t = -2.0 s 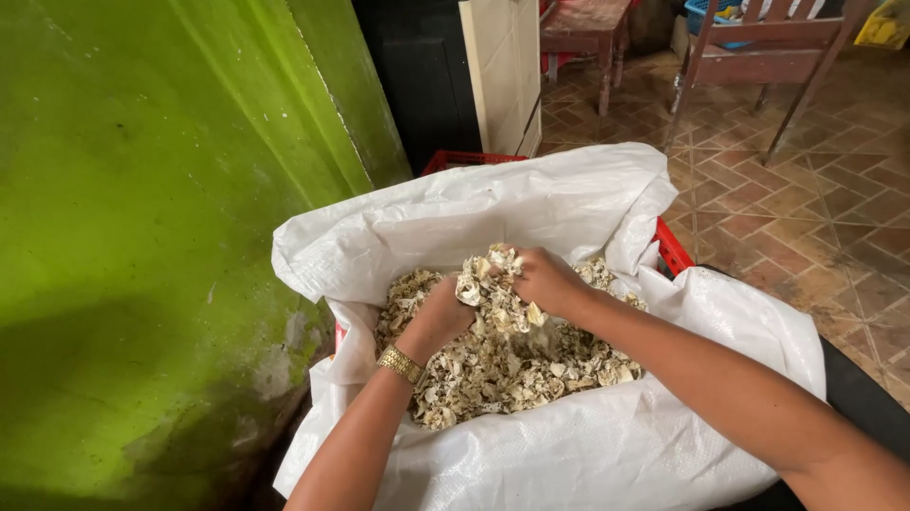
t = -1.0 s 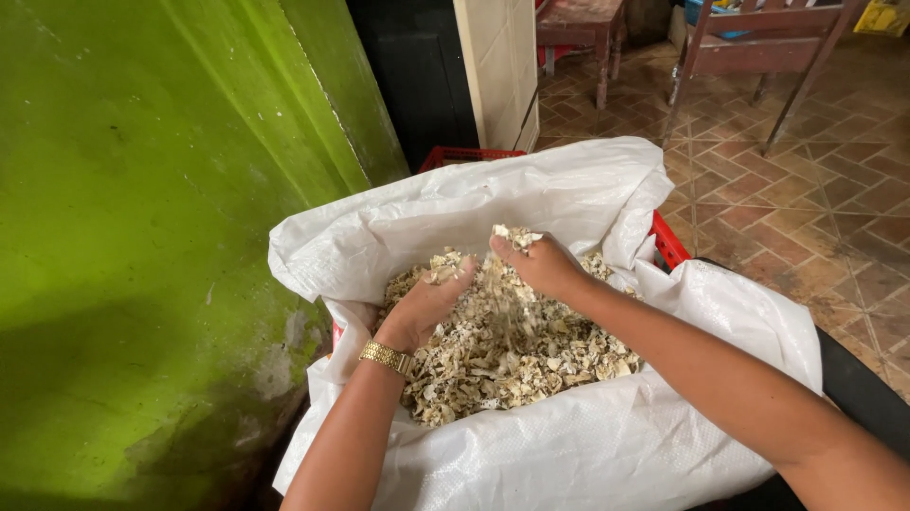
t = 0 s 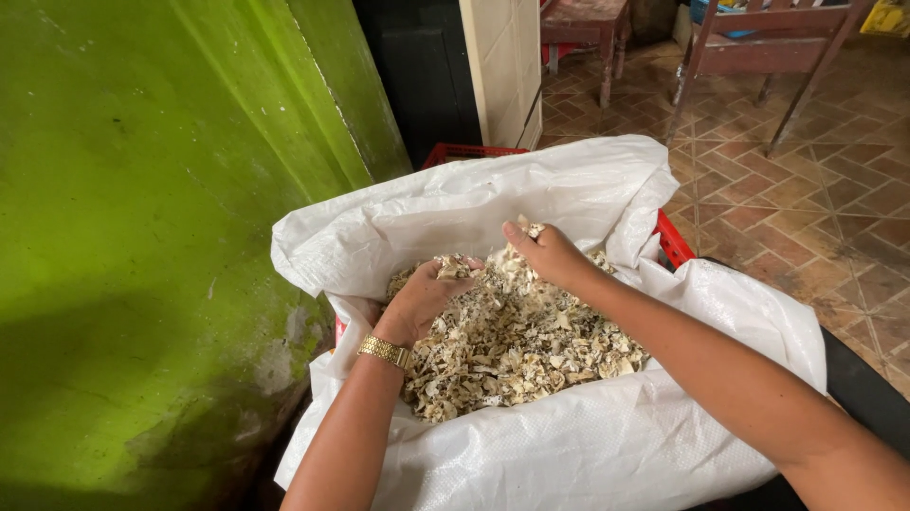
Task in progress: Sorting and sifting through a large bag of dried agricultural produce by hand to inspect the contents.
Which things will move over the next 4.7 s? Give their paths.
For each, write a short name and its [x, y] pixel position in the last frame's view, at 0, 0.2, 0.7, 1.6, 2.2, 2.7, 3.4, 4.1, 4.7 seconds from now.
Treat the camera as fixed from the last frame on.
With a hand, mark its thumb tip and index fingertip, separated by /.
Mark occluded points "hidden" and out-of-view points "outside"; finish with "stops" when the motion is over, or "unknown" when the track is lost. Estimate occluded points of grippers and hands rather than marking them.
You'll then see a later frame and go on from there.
dried beige produce pieces: [493, 275] [496, 269] [492, 274] [490, 279] [510, 334] [519, 321] [490, 267] [479, 270] [489, 264]
left hand: [474, 275]/[469, 271] [473, 276]/[468, 276] [473, 283]/[464, 283] [479, 308]/[456, 277] [458, 299]/[459, 269] [505, 356]/[480, 331] [476, 292]/[466, 275] [462, 288]/[450, 280] [478, 293]/[466, 289]
right hand: [507, 227]/[531, 262] [510, 263]/[511, 245] [508, 260]/[514, 241] [502, 271]/[515, 258] [520, 281]/[508, 264] [583, 294]/[589, 293] [517, 286]/[503, 248] [517, 280]/[474, 252] [503, 250]/[496, 239]

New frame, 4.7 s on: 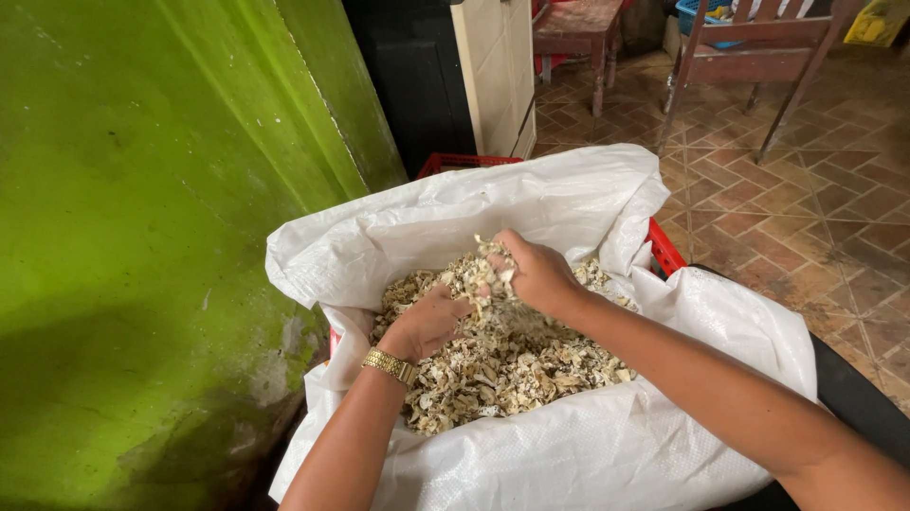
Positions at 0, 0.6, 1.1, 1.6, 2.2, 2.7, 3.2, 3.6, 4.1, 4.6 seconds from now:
dried beige produce pieces: [482, 274] [464, 266] [459, 265] [461, 270] [469, 271] [462, 270] stops
left hand: [472, 303]/[459, 298] [481, 260]/[443, 274] [476, 270]/[464, 282] [469, 269]/[452, 276] [483, 249]/[452, 276] [465, 283]/[428, 280] [477, 284]/[443, 274] [483, 268]/[452, 266] [469, 235]/[434, 269] [487, 277]/[471, 266]
right hand: [496, 260]/[489, 249] [490, 276]/[471, 211] [491, 278]/[463, 218] [470, 283]/[460, 255] [487, 283]/[496, 282] [495, 279]/[473, 255] [482, 277]/[481, 263] [478, 273]/[482, 264] [475, 276]/[476, 268] [484, 276]/[492, 279]

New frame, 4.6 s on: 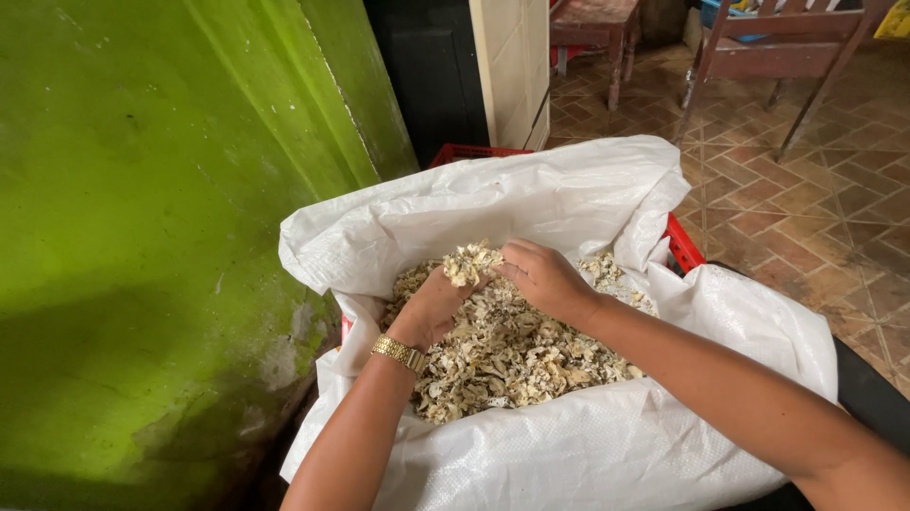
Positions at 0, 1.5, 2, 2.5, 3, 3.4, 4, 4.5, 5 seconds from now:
dried beige produce pieces: [472, 265] [476, 267] [473, 269] [512, 327] [520, 301] [512, 285] [516, 273] stops
left hand: [501, 269]/[485, 258] [492, 254]/[478, 254] [482, 272]/[465, 282] [508, 346]/[522, 311] [524, 365]/[513, 333] [503, 307]/[496, 267] [509, 297]/[499, 270] [499, 280]/[483, 257] [499, 286]/[484, 266]
right hand: [498, 268]/[506, 271] [507, 266]/[529, 273] [511, 280]/[513, 274] [598, 333]/[611, 327] [499, 300]/[531, 303] [554, 306]/[519, 259] [548, 287]/[527, 243] [532, 284]/[521, 239] [551, 286]/[526, 252]

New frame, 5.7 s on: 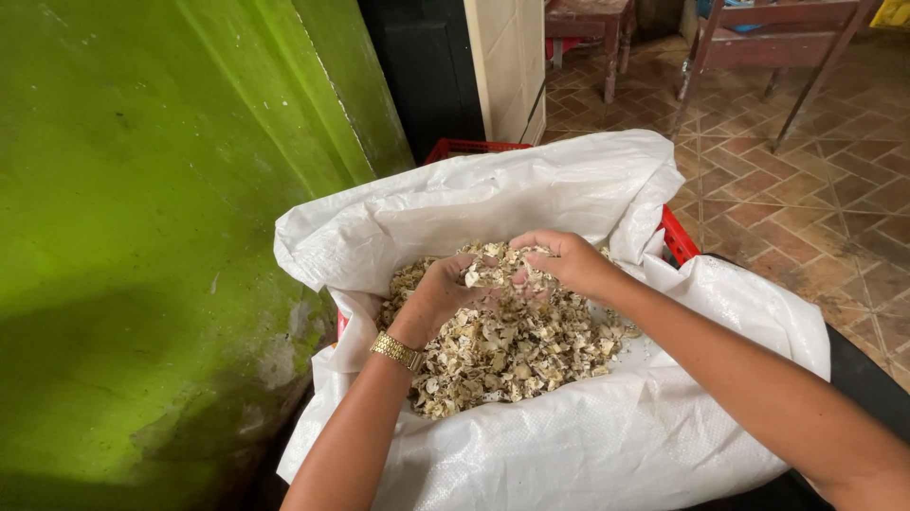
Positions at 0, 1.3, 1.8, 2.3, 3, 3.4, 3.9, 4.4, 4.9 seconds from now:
dried beige produce pieces: [500, 270] [490, 268] [497, 274] [499, 307] [503, 321] [505, 321] [504, 291] [511, 278] [503, 272]
left hand: [492, 290]/[491, 260] [492, 274]/[488, 268] [478, 270]/[471, 274] [472, 281]/[466, 263] [465, 278]/[462, 285] [479, 274]/[467, 290] [477, 269]/[460, 276] [486, 270]/[469, 281] [492, 283]/[481, 289]
right hand: [528, 254]/[512, 248] [517, 271]/[515, 285] [521, 267]/[542, 288] [503, 377]/[492, 380] [535, 389]/[537, 332] [529, 365]/[498, 349] [500, 295]/[524, 272] [547, 286]/[533, 251] [518, 272]/[509, 258]

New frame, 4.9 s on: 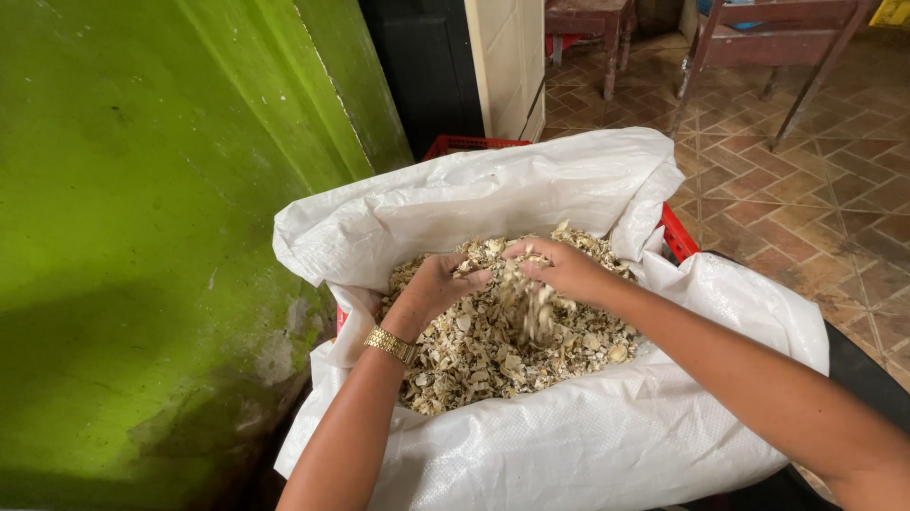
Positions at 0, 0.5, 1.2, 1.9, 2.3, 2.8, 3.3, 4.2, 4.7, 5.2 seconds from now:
dried beige produce pieces: [502, 267] [502, 279] [512, 298] [503, 314] [516, 318] [521, 344] [496, 278] stops
left hand: [492, 277]/[480, 283] [501, 298]/[492, 299] [526, 372]/[533, 359] [464, 319]/[469, 315] [502, 353]/[490, 359] [512, 383]/[479, 364] [505, 296]/[484, 286] [467, 248]/[442, 256] [469, 235]/[455, 253] [460, 255]/[453, 252]
right hand: [518, 266]/[508, 252] [526, 251]/[546, 273] [536, 249]/[516, 238] [533, 355]/[519, 346] [544, 336]/[569, 341] [510, 335]/[531, 340] [494, 291]/[510, 263] [499, 257]/[504, 238] [503, 224]/[498, 244] [511, 227]/[496, 241]

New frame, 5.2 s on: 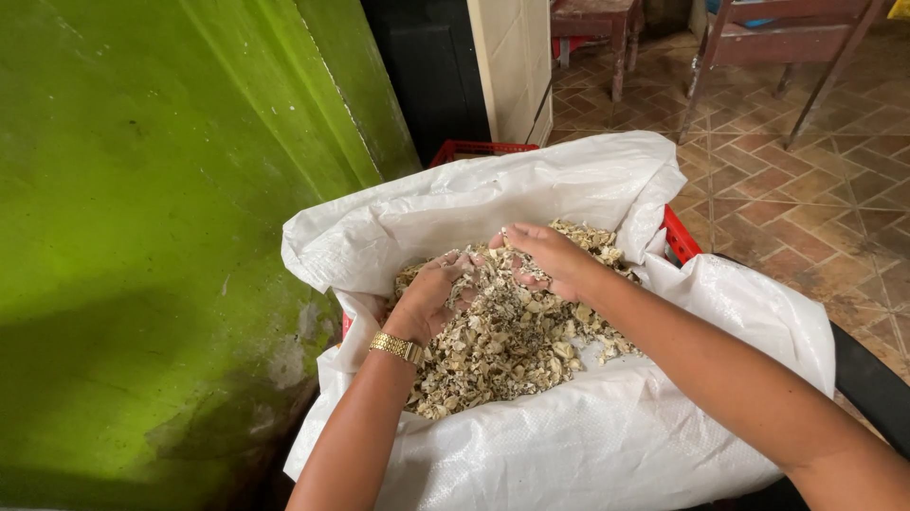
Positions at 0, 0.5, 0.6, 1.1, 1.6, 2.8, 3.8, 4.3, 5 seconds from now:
dried beige produce pieces: [492, 275] [497, 274] [498, 272] [497, 272] [500, 272] [490, 280] [489, 276] [490, 280] [505, 335]
left hand: [461, 259]/[455, 256] [483, 258]/[478, 269] [495, 283]/[474, 261] [476, 253]/[475, 270] [475, 255]/[476, 281] [474, 256]/[484, 272] [493, 265]/[498, 268] [483, 263]/[498, 277] [504, 318]/[509, 325]
right hand: [511, 230]/[496, 244] [502, 241]/[507, 248] [508, 260]/[502, 240] [508, 236]/[505, 240] [505, 246]/[494, 247] [502, 268]/[487, 264] [497, 255]/[506, 263] [501, 259]/[501, 255] [520, 332]/[513, 339]

